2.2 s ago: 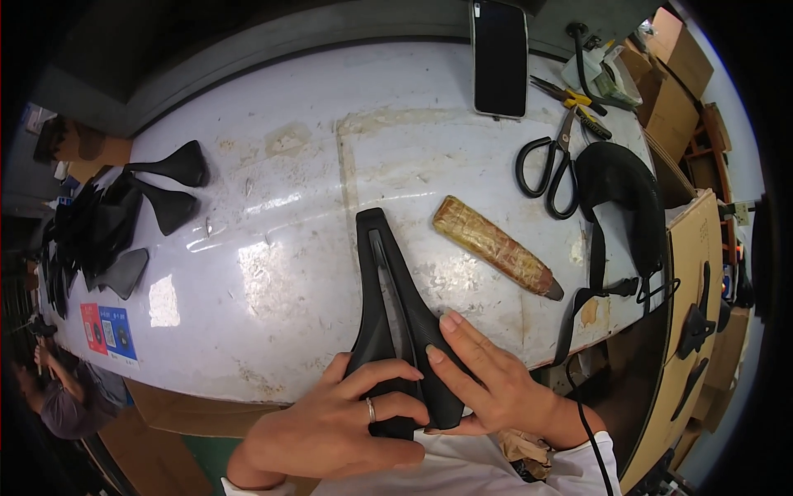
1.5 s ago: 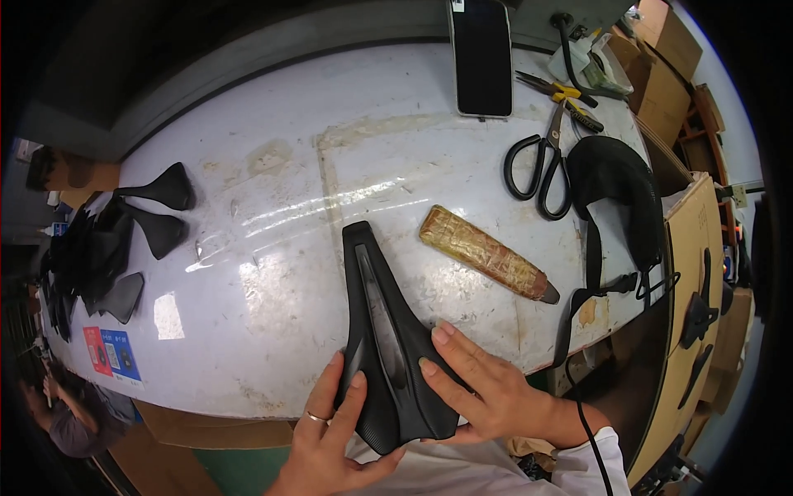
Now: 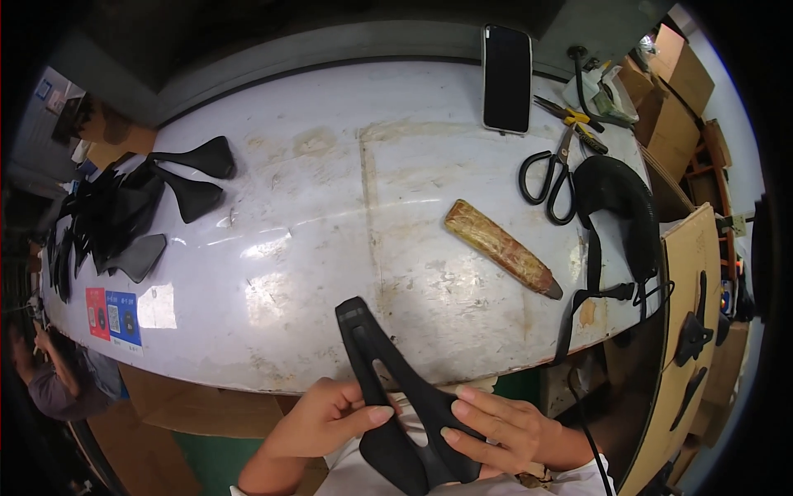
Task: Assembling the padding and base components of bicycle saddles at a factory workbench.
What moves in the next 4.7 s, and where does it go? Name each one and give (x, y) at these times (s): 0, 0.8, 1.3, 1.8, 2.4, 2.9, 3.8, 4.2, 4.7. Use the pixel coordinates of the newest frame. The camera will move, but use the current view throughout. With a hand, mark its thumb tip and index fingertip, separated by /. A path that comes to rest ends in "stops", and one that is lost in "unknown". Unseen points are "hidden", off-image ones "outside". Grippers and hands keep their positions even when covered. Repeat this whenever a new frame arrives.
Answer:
black bicycle saddle with cutout: (399, 403) (438, 438) (444, 435) (428, 399) (428, 420) (418, 404) (426, 407) stops
tape-wrapped scraper knife: (502, 248) (502, 248) (502, 248) (502, 248) (502, 248) (502, 248) (489, 419) (483, 413) (490, 416)
left hand: (374, 401)/(385, 397) (430, 461)/(437, 446) (433, 461)/(426, 456) (347, 368)/(367, 327) (415, 402)/(404, 383) (437, 385)/(427, 337) (437, 392)/(449, 368) (443, 398)/(449, 372) (434, 397)/(449, 374)
right hand: (465, 474)/(450, 428) (454, 408)/(437, 410) (464, 461)/(468, 454) (476, 394)/(464, 389) (446, 387)/(436, 357) (490, 280)/(516, 237) (432, 470)/(454, 457) (444, 472)/(461, 459) (458, 488)/(480, 467)

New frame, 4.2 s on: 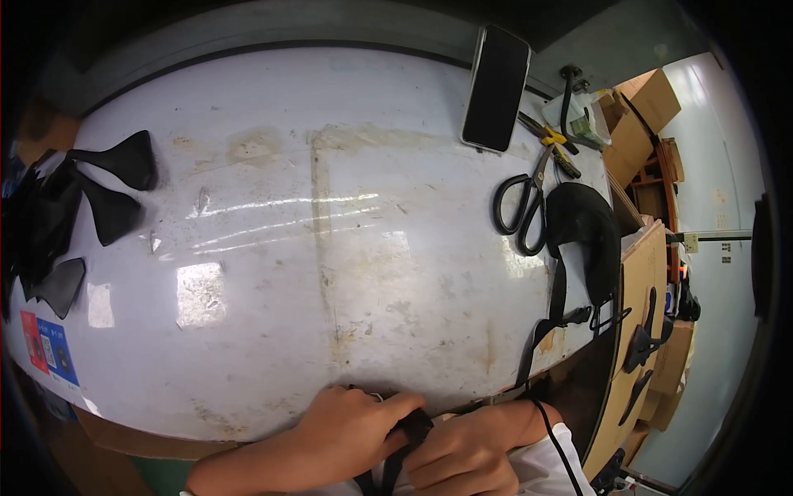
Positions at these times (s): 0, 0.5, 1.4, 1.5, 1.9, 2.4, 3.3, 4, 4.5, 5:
black bicycle saddle with cutout: (394, 451) (395, 452) (402, 449) (399, 449) (398, 448) (395, 446) (390, 444) (384, 448) (382, 422) (416, 435)
tape-wrapped scraper knife: (465, 466) (471, 466) (467, 455) (463, 453) (464, 454) (474, 459) (460, 462) (516, 466) (542, 430) outside
left hand: (409, 437)/(413, 410) (400, 436)/(413, 413) (400, 437)/(416, 412) (397, 438)/(413, 412) (398, 436)/(407, 416) (389, 438)/(396, 416) (390, 442)/(402, 417) (375, 430)/(381, 414) (339, 464)/(321, 436) (404, 471)/(402, 447)
right hand: outside outside outside outside outside outside outside (510, 487)/(476, 481) (499, 421)/(495, 395) outside

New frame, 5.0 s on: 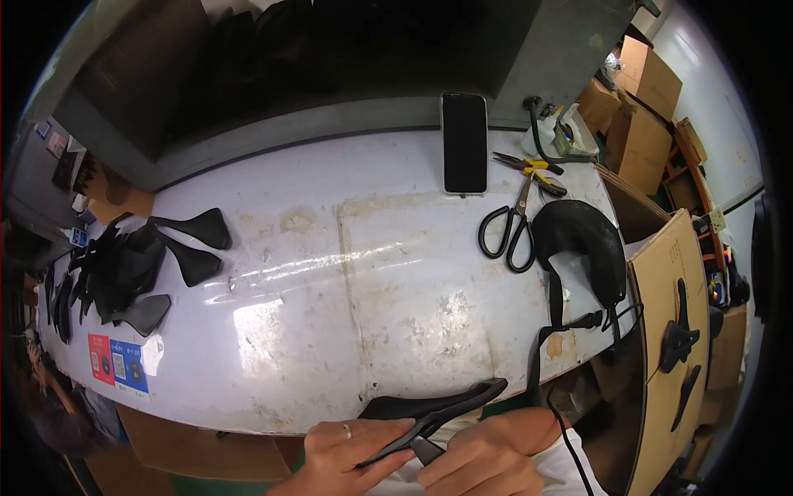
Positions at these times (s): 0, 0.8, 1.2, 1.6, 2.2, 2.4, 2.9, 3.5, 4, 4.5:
black bicycle saddle with cutout: (419, 418) (392, 414) (393, 415) (391, 415) (396, 416) (394, 414) (396, 412) (399, 410) (394, 410) (389, 424)
tape-wrapped scraper knife: (471, 477) (478, 482) (452, 484) (420, 493) (430, 487) (426, 477) (434, 469) (468, 457) (484, 447) (516, 427)
left hand: (409, 450)/(406, 426) (385, 454)/(374, 435) (382, 463)/(386, 425) (372, 466)/(386, 429) (372, 475)/(394, 431) (366, 469)/(384, 425) (363, 466)/(379, 426) (366, 446)/(370, 414) (442, 408)/(404, 415) (432, 433)/(397, 429)
right hand: outside outside outside outside outside outside outside (452, 490)/(450, 478) (458, 465)/(458, 456) (460, 434)/(455, 399)

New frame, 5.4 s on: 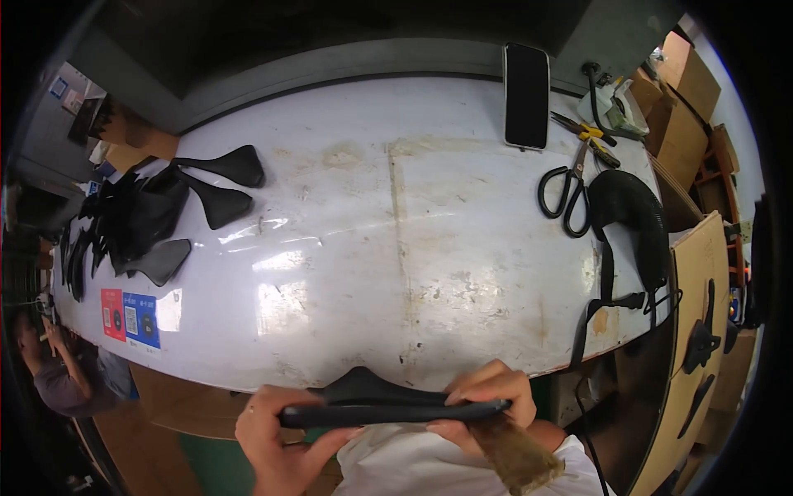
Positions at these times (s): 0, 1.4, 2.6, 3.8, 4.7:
black bicycle saddle with cutout: (382, 404) (435, 392) (453, 402) (447, 422) (481, 418)
tape-wrapped scraper knife: (506, 444) (516, 457) (483, 436) (513, 458) (538, 428)
left hand: (368, 417)/(306, 406) (411, 366)/(408, 346) (436, 408)/(445, 381) (421, 393)/(417, 401) (467, 429)/(465, 410)
right hand: (419, 428)/(468, 391) (473, 450)/(477, 437) outside/(458, 479) outside/(510, 487) (522, 462)/(538, 448)

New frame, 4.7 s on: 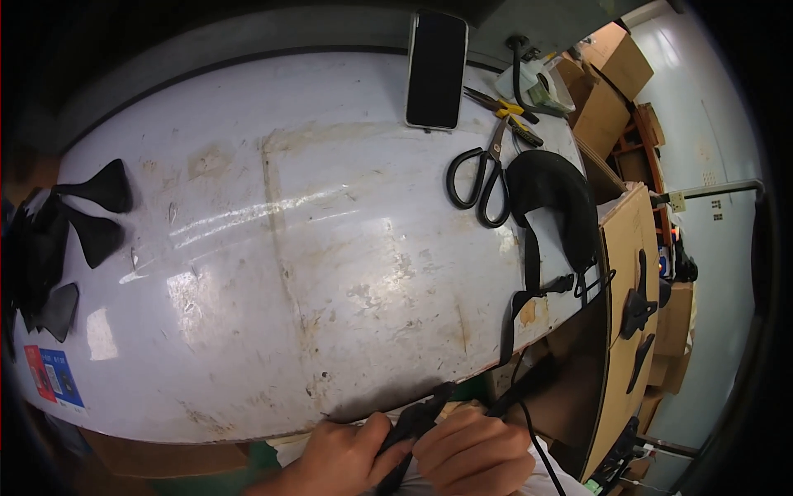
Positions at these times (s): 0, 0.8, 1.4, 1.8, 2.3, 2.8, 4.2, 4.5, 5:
black bicycle saddle with cutout: (409, 432) (413, 429) (427, 423) (427, 421) (418, 440) (416, 430) (391, 439) (397, 432) (392, 431)
tape-wrapped scraper knife: (471, 464) (456, 489) (443, 493) (427, 490) (539, 486) (520, 405) (532, 462) outside outside
left hand: (398, 445)/(390, 427) (399, 456)/(389, 446) (402, 456)/(386, 456) (394, 457)/(386, 454) (402, 471)/(415, 437) (408, 477)/(391, 435) (423, 476)/(407, 420) (394, 468)/(412, 419) (385, 473)/(413, 417)
right hand: outside/(476, 483) outside outside outside outside/(473, 489) (447, 454)/(448, 408) outside/(536, 478) outside outside

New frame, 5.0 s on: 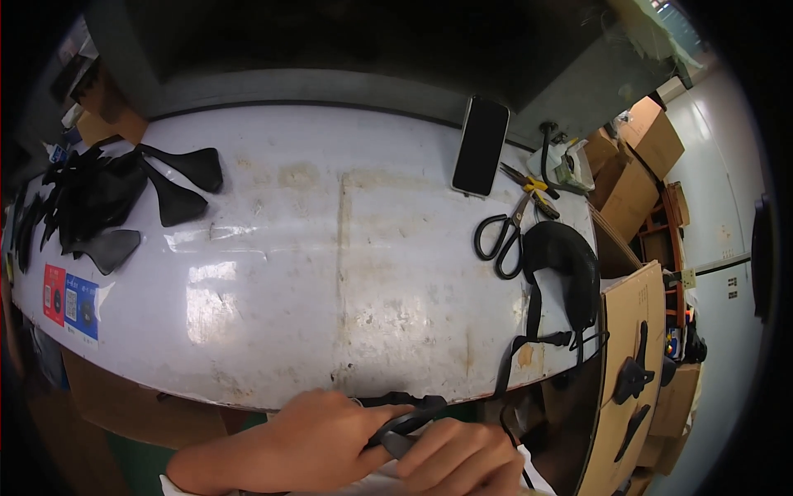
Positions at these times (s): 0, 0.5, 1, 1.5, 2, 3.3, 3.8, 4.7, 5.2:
black bicycle saddle with cutout: (399, 417) (397, 414) (393, 415) (393, 422) (384, 435) (438, 385) (431, 389) (360, 423) (370, 431)
tape-wrapped scraper knife: (452, 474) (441, 472) (454, 466) (450, 470) (454, 483) (474, 493) (484, 463) (437, 471) (418, 458)
left hand: (384, 452)/(418, 409) (390, 450)/(408, 409) (394, 448)/(407, 410) (386, 454)/(402, 403) outside/(340, 476) (406, 459)/(411, 406) (383, 476)/(390, 420) (380, 418)/(388, 403) (393, 435)/(397, 413)
right hand: outside outside outside outside outside outside (481, 490)/(477, 479) outside outside

